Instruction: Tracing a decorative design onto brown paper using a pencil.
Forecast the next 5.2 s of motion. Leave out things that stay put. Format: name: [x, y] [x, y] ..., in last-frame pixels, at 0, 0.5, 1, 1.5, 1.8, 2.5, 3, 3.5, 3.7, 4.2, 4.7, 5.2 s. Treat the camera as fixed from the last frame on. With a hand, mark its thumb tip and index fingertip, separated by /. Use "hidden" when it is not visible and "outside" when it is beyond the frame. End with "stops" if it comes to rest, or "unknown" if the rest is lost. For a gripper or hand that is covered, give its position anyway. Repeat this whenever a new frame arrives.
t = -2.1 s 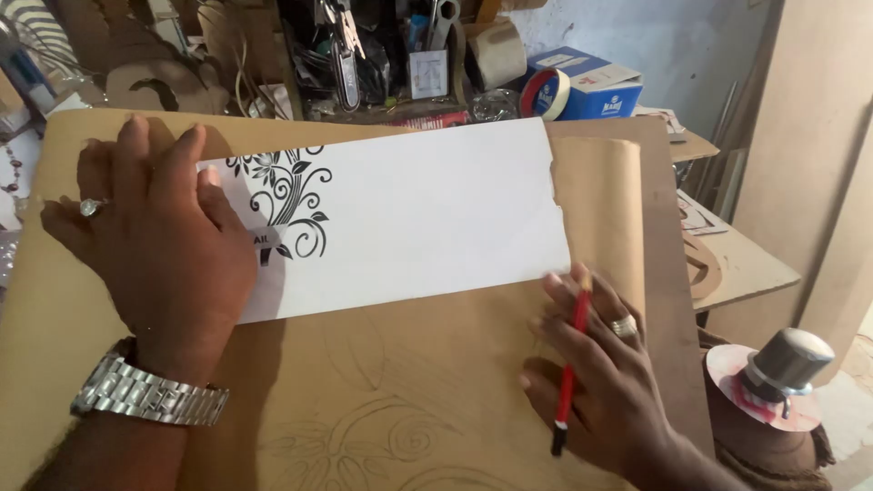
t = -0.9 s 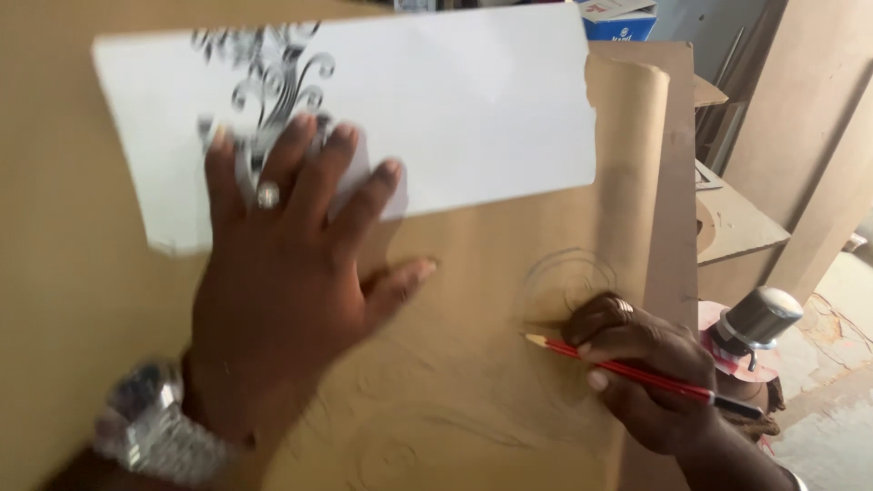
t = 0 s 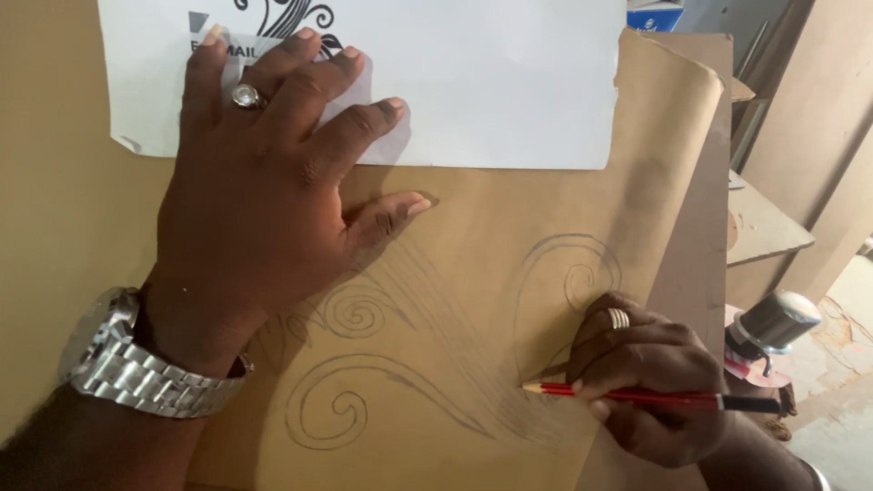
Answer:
red pencil: [649, 397] [644, 399] [641, 399] [640, 400] [641, 397] [637, 397] stops
right hand: [596, 397]/[590, 385] [591, 401]/[588, 395] [591, 401]/[584, 393] [589, 399]/[579, 389] [585, 397]/[578, 388] [575, 388]/[575, 376] [575, 377]/[576, 366] [576, 379]/[574, 364] [573, 377]/[572, 366] [576, 390]/[572, 381] [571, 382]/[572, 370] [572, 384]/[571, 370]

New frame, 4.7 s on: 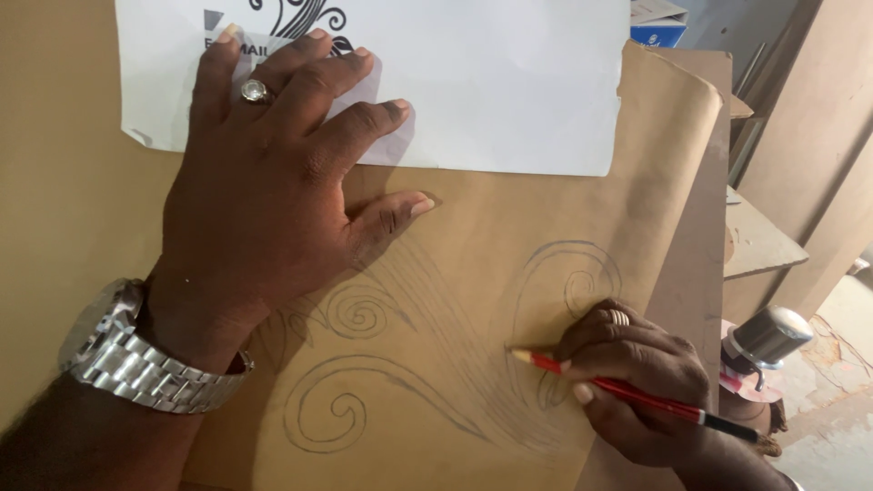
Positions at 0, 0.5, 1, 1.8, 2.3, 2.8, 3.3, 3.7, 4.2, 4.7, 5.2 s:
red pencil: [634, 394] [636, 394] [632, 392] [637, 372] [636, 365] [637, 365] [640, 373] [635, 358] stops
right hand: [572, 382]/[573, 370] [572, 384]/[572, 370] [574, 374]/[573, 361] [581, 356]/[579, 341] [580, 346]/[578, 333] [581, 352]/[580, 340] [581, 366]/[577, 349] [580, 337]/[582, 325] [582, 332]/[586, 318] [583, 335]/[586, 318] [580, 338]/[581, 324]

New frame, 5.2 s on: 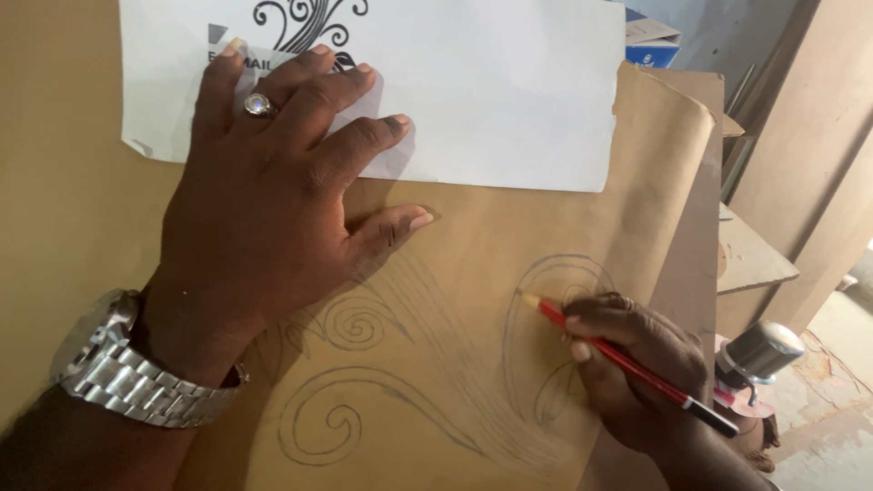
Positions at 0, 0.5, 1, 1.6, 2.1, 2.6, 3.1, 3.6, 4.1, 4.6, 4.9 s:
red pencil: [628, 361] [637, 366] [658, 392] [656, 434] [652, 431] [652, 429] [650, 424] [643, 416] [636, 406] stops
white paper with black floral print: [368, 82] [369, 79] [371, 86] [370, 100] stops
right hand: [573, 346]/[574, 332] [579, 347]/[582, 333] [615, 370]/[609, 341] [597, 428]/[596, 424] [589, 425]/[589, 418] [584, 417]/[588, 412] [580, 410]/[586, 397] [578, 404]/[585, 390] [574, 394]/[579, 385] [576, 392]/[582, 385] [576, 386]/[580, 372]

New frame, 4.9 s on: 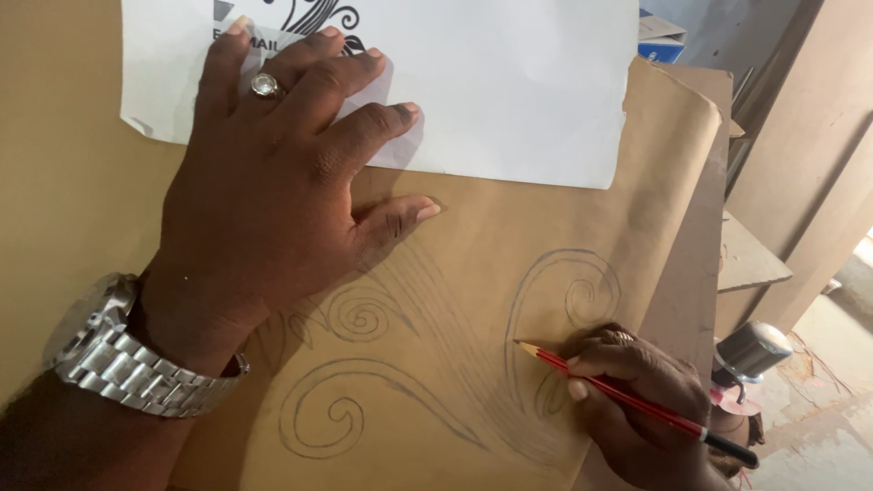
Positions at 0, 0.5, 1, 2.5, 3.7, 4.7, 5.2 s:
red pencil: [637, 401] [639, 403] [650, 394] [664, 359] [644, 363] [636, 357] [649, 360]
right hand: [575, 382]/[580, 369] [574, 383]/[582, 367] [583, 374]/[587, 363] [603, 337]/[606, 328] [583, 338]/[588, 327] [582, 322]/[590, 310] [601, 317]/[611, 307]

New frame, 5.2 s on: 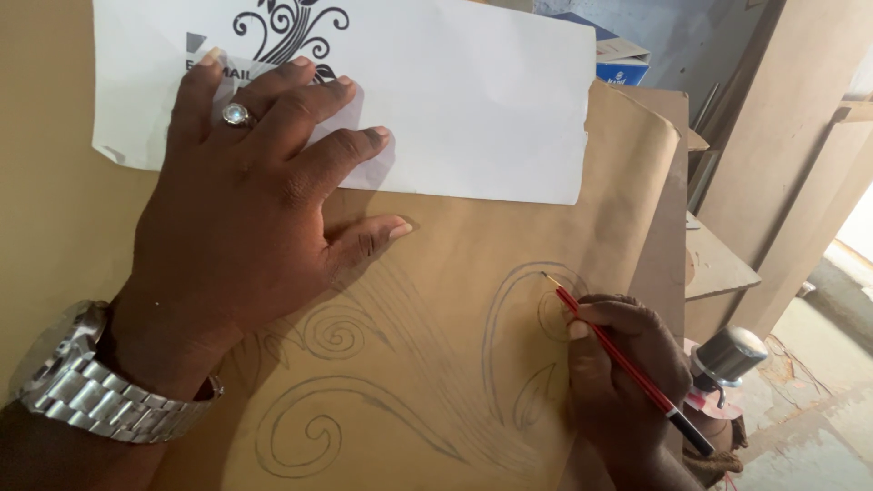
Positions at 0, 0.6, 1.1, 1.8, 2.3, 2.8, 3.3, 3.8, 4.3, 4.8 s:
red pencil: [626, 363] [656, 360] [684, 337] [557, 373] [655, 365] [659, 347] [653, 357] [647, 358] [649, 362] [654, 363]
white paper with black floral print: [342, 94] [343, 94] [345, 91] [384, 116] [415, 114] [418, 114] [415, 118] stops
large brown paper sheet with pencil sketch: [297, 278] [297, 278] [294, 275] [298, 252] [323, 231] [328, 227] [325, 234] stops
left hand: [394, 232]/[370, 142] [395, 233]/[370, 142] [398, 234]/[370, 146] [474, 279]/[417, 162] [495, 286]/[443, 159] [495, 284]/[446, 160] [492, 285]/[443, 162] [494, 289]/[443, 167] stops
right hand: [580, 324]/[588, 313] [616, 322]/[620, 304] [633, 292]/[630, 276] [500, 408]/[528, 322] [610, 340]/[608, 310] [589, 330]/[592, 319] [584, 340]/[591, 333] [577, 341]/[584, 334] [581, 349]/[587, 343] [593, 356]/[592, 354]

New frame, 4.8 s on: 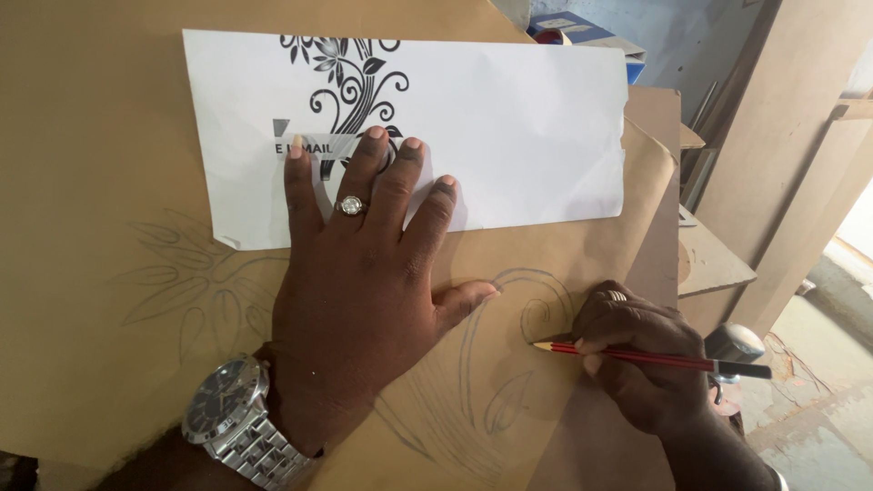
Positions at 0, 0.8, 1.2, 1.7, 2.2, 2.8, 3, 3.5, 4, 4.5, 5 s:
right hand: [591, 355]/[589, 353] [577, 341]/[580, 333] [577, 334]/[581, 325] [568, 337]/[577, 331] [580, 325]/[586, 317] [571, 332]/[577, 325] [573, 329]/[579, 323] [571, 329]/[579, 324] [573, 343]/[578, 340] [577, 345]/[580, 340] [585, 359]/[585, 354]

